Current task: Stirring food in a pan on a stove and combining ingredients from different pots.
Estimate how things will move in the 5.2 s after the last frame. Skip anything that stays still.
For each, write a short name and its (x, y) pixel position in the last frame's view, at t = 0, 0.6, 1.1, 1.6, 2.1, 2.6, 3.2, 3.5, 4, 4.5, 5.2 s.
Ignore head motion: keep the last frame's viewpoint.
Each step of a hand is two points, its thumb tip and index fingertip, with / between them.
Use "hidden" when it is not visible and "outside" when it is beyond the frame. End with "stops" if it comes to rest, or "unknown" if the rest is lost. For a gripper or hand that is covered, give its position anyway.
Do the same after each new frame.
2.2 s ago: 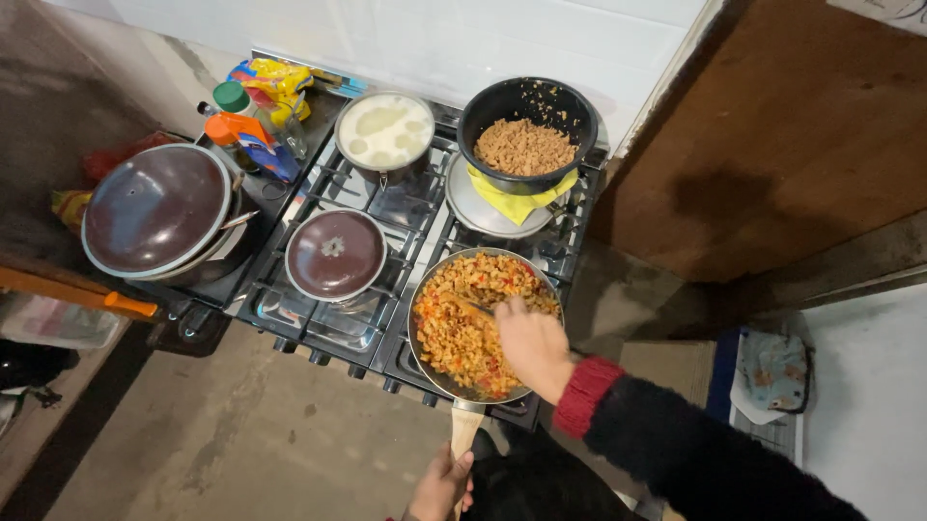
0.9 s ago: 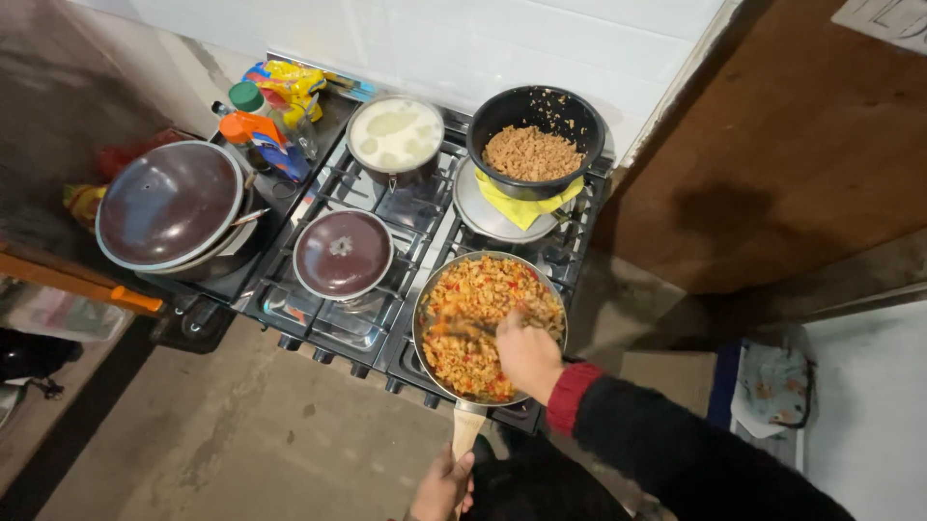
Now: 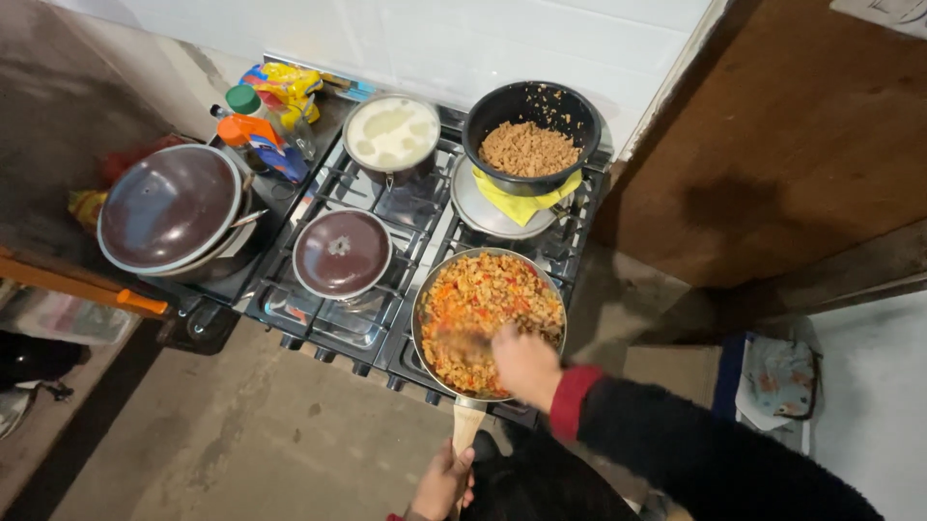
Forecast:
metal spoon with black handle: (485, 344) (494, 349) (471, 285) (499, 329) (488, 332) (514, 313) (497, 323) (495, 295) (497, 257) (513, 306) (514, 280)
right hand: (513, 354)/(511, 339) (516, 366)/(519, 349) (494, 286)/(494, 277) (519, 346)/(515, 329) (494, 363)/(508, 338) (531, 340)/(533, 323) (520, 348)/(521, 323) (516, 307)/(514, 299) (513, 268)/(509, 261) (528, 316)/(531, 308) (525, 293)/(530, 286)

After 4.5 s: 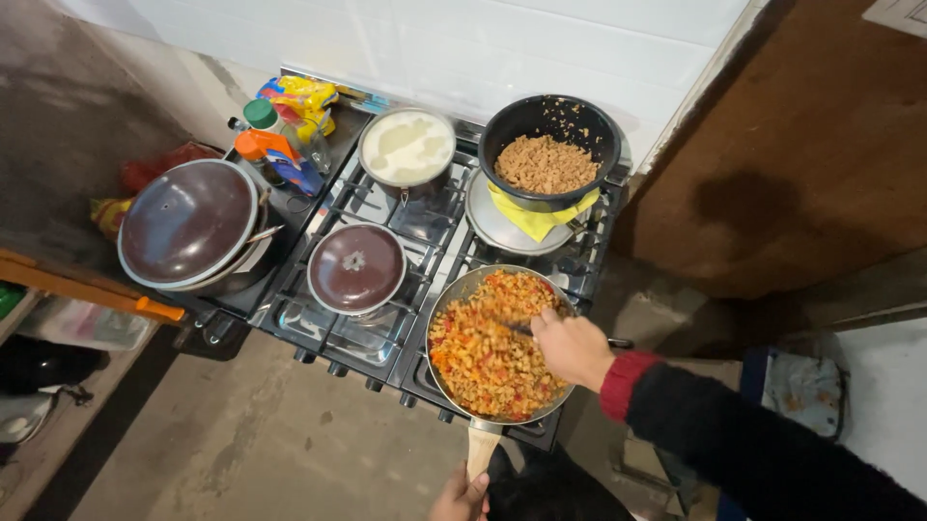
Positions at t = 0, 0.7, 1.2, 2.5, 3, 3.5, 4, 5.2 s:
metal spoon with black handle: (527, 329) (529, 302) (531, 270) (549, 348) (513, 360) (514, 359) (518, 374) (563, 329)
right hand: (543, 339)/(547, 331) (540, 316)/(546, 309) (542, 269)/(541, 267) (544, 368)/(554, 370) (528, 383)/(531, 376) (531, 395)/(532, 384) (535, 404)/(536, 388) (571, 358)/(576, 342)

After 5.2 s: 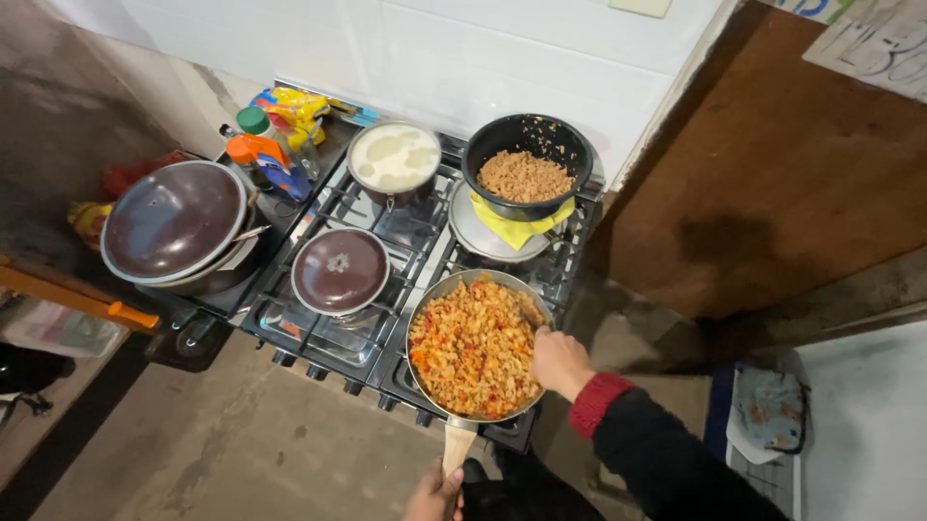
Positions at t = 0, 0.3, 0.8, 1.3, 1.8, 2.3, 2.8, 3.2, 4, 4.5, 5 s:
metal spoon with black handle: (537, 326) (514, 318) (481, 310) (464, 325) (445, 363) (453, 370) (463, 398) (476, 389) (517, 389) (515, 327) (514, 335)
left hand: (461, 468)/(460, 458) (463, 469)/(459, 460) (462, 468)/(459, 455) (462, 470)/(460, 459) (462, 473)/(463, 459) (457, 473)/(460, 467) stops
right hand: (544, 353)/(549, 338) (516, 349)/(523, 330) (492, 339)/(495, 325) (472, 355)/(478, 340) (455, 379)/(460, 367) (460, 404)/(466, 389) (467, 407)/(477, 404) (483, 398)/(494, 392) (530, 398)/(537, 383) (528, 333)/(533, 322) (522, 344)/(533, 335)

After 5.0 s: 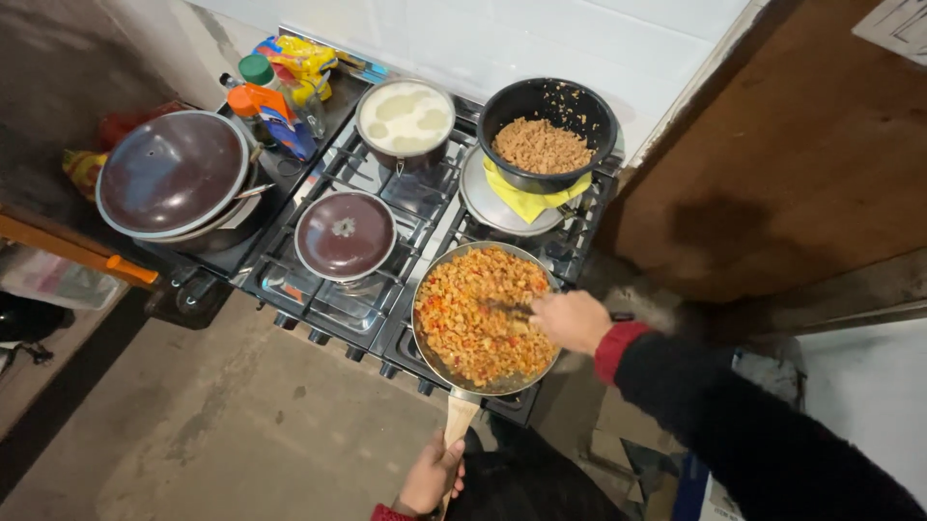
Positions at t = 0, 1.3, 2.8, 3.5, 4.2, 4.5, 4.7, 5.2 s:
metal spoon with black handle: (527, 310) (554, 329) (522, 289) (507, 345) (504, 365) (491, 372) (493, 368) (471, 360)
right hand: (535, 319)/(546, 311) (566, 322)/(565, 318) (541, 290)/(539, 285) (524, 358)/(528, 350) (521, 377)/(520, 367) (503, 383)/(507, 372) (502, 384)/(513, 378) (484, 384)/(489, 369)

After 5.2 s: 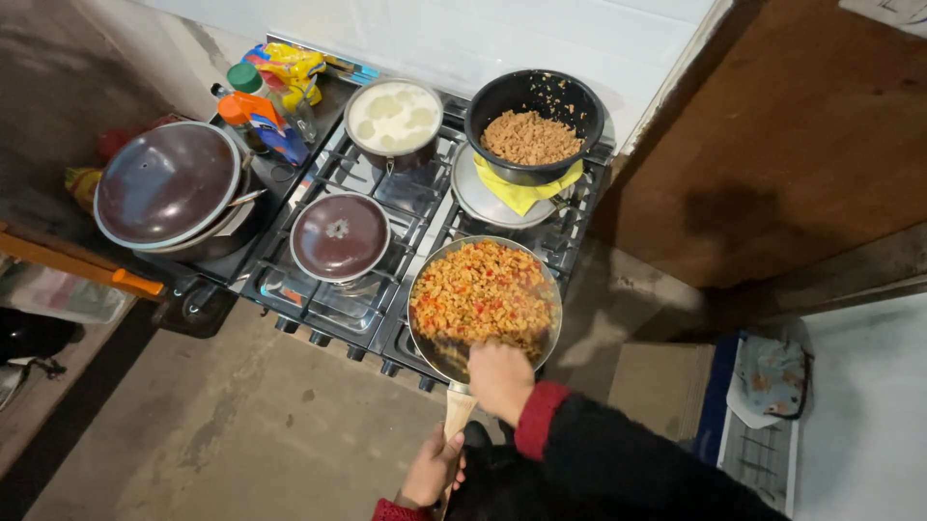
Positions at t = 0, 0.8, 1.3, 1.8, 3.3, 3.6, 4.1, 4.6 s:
metal spoon with black handle: (471, 352) (516, 332) (516, 310) (526, 312) (542, 299) (546, 265) (554, 314) (529, 307)
right hand: (484, 375)/(489, 360) (531, 340)/(527, 315) (525, 320)/(537, 314) (539, 325)/(554, 317) (559, 329)/(563, 325) (560, 280)/(561, 273) (556, 327)/(571, 342) (534, 320)/(549, 311)

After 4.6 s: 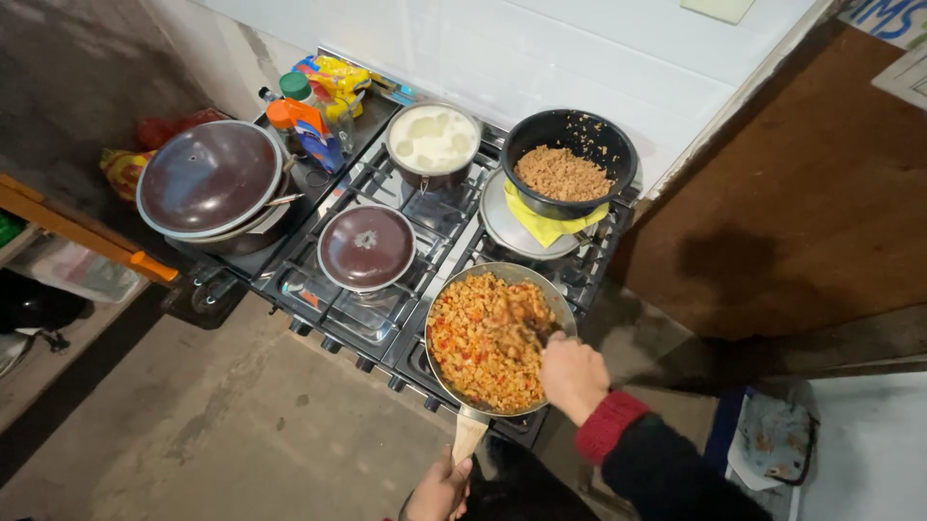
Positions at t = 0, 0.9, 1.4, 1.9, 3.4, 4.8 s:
metal spoon with black handle: (543, 340) (479, 327) (482, 330) (479, 330) (446, 287) (510, 332)
right hand: (548, 354)/(563, 347) (491, 343)/(500, 336) (493, 349)/(496, 353) (486, 352)/(494, 356) (443, 276)/(449, 277) (530, 346)/(531, 333)

